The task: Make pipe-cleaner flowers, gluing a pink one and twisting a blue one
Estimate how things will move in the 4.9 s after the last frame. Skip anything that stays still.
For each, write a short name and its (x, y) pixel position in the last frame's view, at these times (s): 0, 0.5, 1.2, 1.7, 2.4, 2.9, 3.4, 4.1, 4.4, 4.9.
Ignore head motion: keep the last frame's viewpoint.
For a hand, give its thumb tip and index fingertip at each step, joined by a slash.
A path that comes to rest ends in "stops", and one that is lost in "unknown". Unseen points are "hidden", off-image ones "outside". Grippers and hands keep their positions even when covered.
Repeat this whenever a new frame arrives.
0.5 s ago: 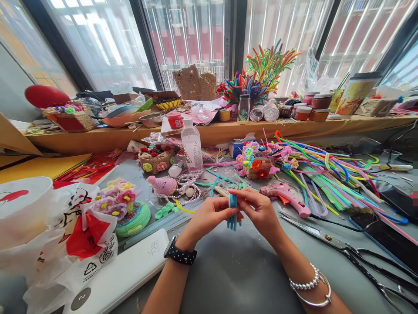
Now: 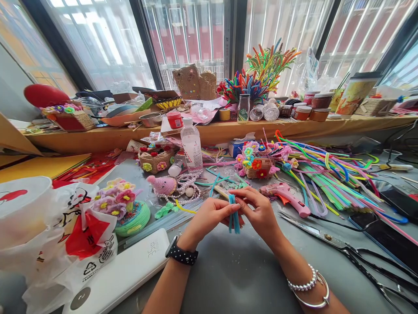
bunch of folded blue pipe cleaners: (233, 213) (233, 214) (230, 212) (196, 192) (216, 192) (217, 191) (222, 189) (228, 193) (230, 196) (234, 189)
long blue pipe cleaner stem: (214, 185) (214, 185) (214, 185) (213, 186) (245, 180) (246, 194) (248, 193) (252, 196) (253, 196) (259, 195)
left hand: (239, 204)/(245, 219) (239, 202)/(247, 217) (238, 206)/(244, 218) (209, 198)/(208, 197) (231, 202)/(230, 195) (223, 189)/(232, 192) (226, 192)/(234, 195) (231, 197)/(236, 209) (236, 199)/(240, 211) (219, 187)/(223, 196)
right hand: (238, 199)/(229, 194) (236, 201)/(229, 197) (237, 200)/(229, 196) (239, 194)/(234, 189) (240, 195)/(235, 185) (240, 196)/(236, 193) (241, 195)/(236, 198) (240, 197)/(238, 200) (241, 195)/(238, 200) (248, 190)/(244, 194)

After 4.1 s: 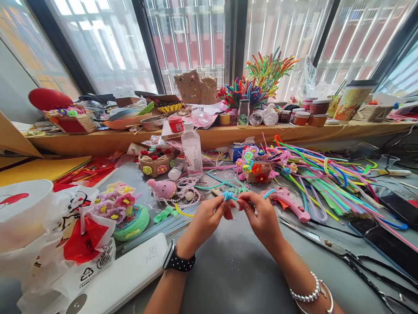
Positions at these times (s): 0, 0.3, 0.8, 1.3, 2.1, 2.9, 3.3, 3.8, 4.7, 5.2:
bunch of folded blue pipe cleaners: (228, 197) (229, 201) (234, 193) (230, 200) (217, 192) (226, 196) (226, 194) (223, 194) (226, 196) hidden
long blue pipe cleaner stem: (252, 201) (253, 201) (258, 201) (252, 200) (238, 199) (232, 199) hidden hidden hidden hidden
left hand: (231, 202)/(236, 213) (236, 204)/(240, 216) (219, 192)/(223, 200) (230, 196)/(236, 197) (220, 194)/(221, 200) (230, 201)/(230, 202) (231, 201)/(231, 206) (226, 198)/(227, 201) (231, 200)/(236, 206) (224, 200)/(225, 205)
right hand: (240, 201)/(237, 204) (241, 200)/(238, 205) (248, 194)/(244, 198) (237, 202)/(233, 205) (237, 204)/(232, 197) (236, 204)/(231, 200) (236, 205)/(230, 194) (234, 206)/(228, 196) (236, 203)/(228, 194) (230, 209)/(219, 194)

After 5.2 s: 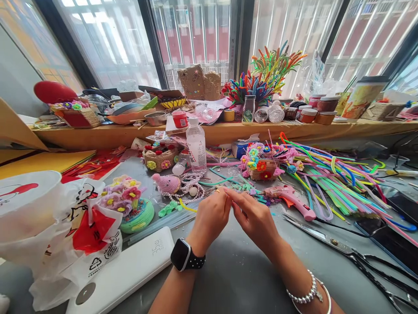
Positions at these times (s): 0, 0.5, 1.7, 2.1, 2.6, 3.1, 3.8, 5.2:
bunch of folded blue pipe cleaners: hidden hidden (239, 199) (242, 203) (242, 208) (236, 213) (230, 213) (228, 194)
long blue pipe cleaner stem: hidden hidden (257, 219) (262, 226) (261, 228) hidden hidden (259, 237)
left hand: (229, 195)/(230, 201) (234, 201)/(236, 205) (233, 199)/(237, 198) (238, 201)/(239, 207) (240, 205)/(240, 211) (235, 206)/(232, 216) (232, 205)/(226, 222) (242, 210)/(239, 206)
right hand: (236, 205)/(225, 190) (238, 205)/(228, 188) (245, 197)/(239, 200) (246, 201)/(242, 211) (243, 206)/(244, 214) (237, 215)/(238, 217) (234, 215)/(232, 216) (240, 220)/(248, 223)

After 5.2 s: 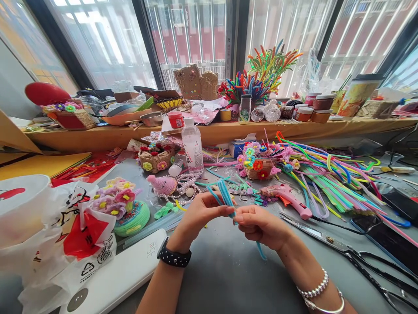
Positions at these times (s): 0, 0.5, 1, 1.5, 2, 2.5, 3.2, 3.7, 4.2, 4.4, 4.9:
bunch of folded blue pipe cleaners: (223, 194) (218, 194) (219, 193) (215, 197) (214, 192) (210, 193) (221, 198) (214, 193) (215, 190) (213, 192) (216, 189)
long blue pipe cleaner stem: (255, 238) (245, 210) (251, 224) (251, 242) (249, 229) (240, 207) (253, 227) stops
left hand: (237, 210)/(234, 207) (230, 201)/(227, 202) (232, 205)/(231, 204) (232, 210)/(231, 209) (232, 199)/(230, 199) (227, 194)/(223, 197) (232, 209)/(234, 198) (231, 202)/(231, 203) (228, 198)/(233, 192) (230, 201)/(232, 197) (231, 198)/(230, 199)
right hand: (236, 220)/(244, 224) (229, 213)/(232, 216) (231, 216)/(234, 220) (235, 217)/(239, 224) (232, 213)/(235, 219) (228, 208)/(228, 210) (233, 208)/(235, 214) (230, 206)/(226, 212) (235, 203)/(230, 214) (237, 202)/(231, 215) (233, 206)/(229, 216)

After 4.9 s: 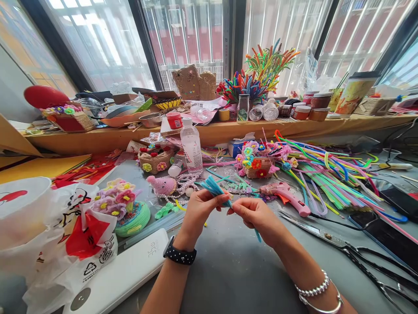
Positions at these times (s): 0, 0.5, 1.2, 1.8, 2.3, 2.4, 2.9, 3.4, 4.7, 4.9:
bunch of folded blue pipe cleaners: (215, 188) (217, 193) (214, 193) (217, 196) (212, 191) (212, 191) (211, 190) (210, 189) (212, 184) (209, 176)
long blue pipe cleaner stem: (251, 223) (238, 211) (234, 211) (253, 237) (230, 204) (229, 203) (228, 203) (227, 202) (210, 233) (206, 239)
left hand: (230, 197)/(229, 198) (229, 198)/(227, 202) (228, 196)/(224, 201) (236, 211)/(232, 212) (230, 194)/(226, 200) (230, 193)/(225, 200) (229, 192)/(226, 196) (228, 192)/(223, 199) (229, 191)/(234, 192) (222, 186)/(230, 191)
right hand: (232, 204)/(228, 215) (228, 211)/(227, 217) (229, 209)/(225, 210) (233, 220)/(234, 227) (230, 207)/(227, 210) (231, 206)/(227, 208) (229, 206)/(224, 208) (230, 206)/(223, 207) (231, 200)/(225, 212) (239, 194)/(228, 204)

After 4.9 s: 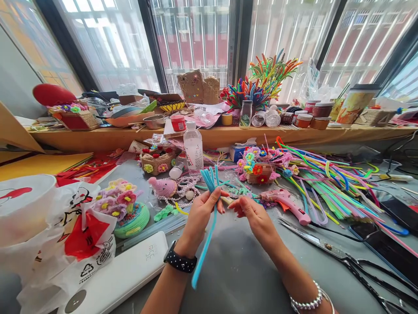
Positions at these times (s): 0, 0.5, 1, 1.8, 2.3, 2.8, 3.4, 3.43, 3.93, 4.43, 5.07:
bunch of folded blue pipe cleaners: (211, 180) (249, 200) (248, 201) (233, 209) (238, 213) (239, 207) (242, 209) (241, 208) (245, 204) (244, 206) (228, 189)
long blue pipe cleaner stem: (206, 244) (199, 252) (205, 180) (257, 182) (252, 181) (260, 180) (260, 181) (261, 181) (274, 179) (283, 190) (254, 167)
left hand: (223, 190)/(231, 196) (243, 214)/(249, 235) (242, 210)/(248, 195) (241, 209)/(245, 224) (244, 218)/(243, 238) (242, 211)/(245, 226) (241, 212)/(236, 230) (241, 211)/(237, 229) (240, 211)/(242, 222) (238, 209)/(240, 221) (225, 197)/(225, 202)
right hand: (239, 199)/(228, 209) (240, 199)/(234, 211) (242, 199)/(239, 196) (241, 200)/(236, 202) (244, 201)/(240, 207) (252, 194)/(249, 199) (260, 191)/(259, 197) (260, 191)/(259, 196) (268, 187)/(266, 188) (296, 184)/(294, 184) (378, 289)/(374, 271)

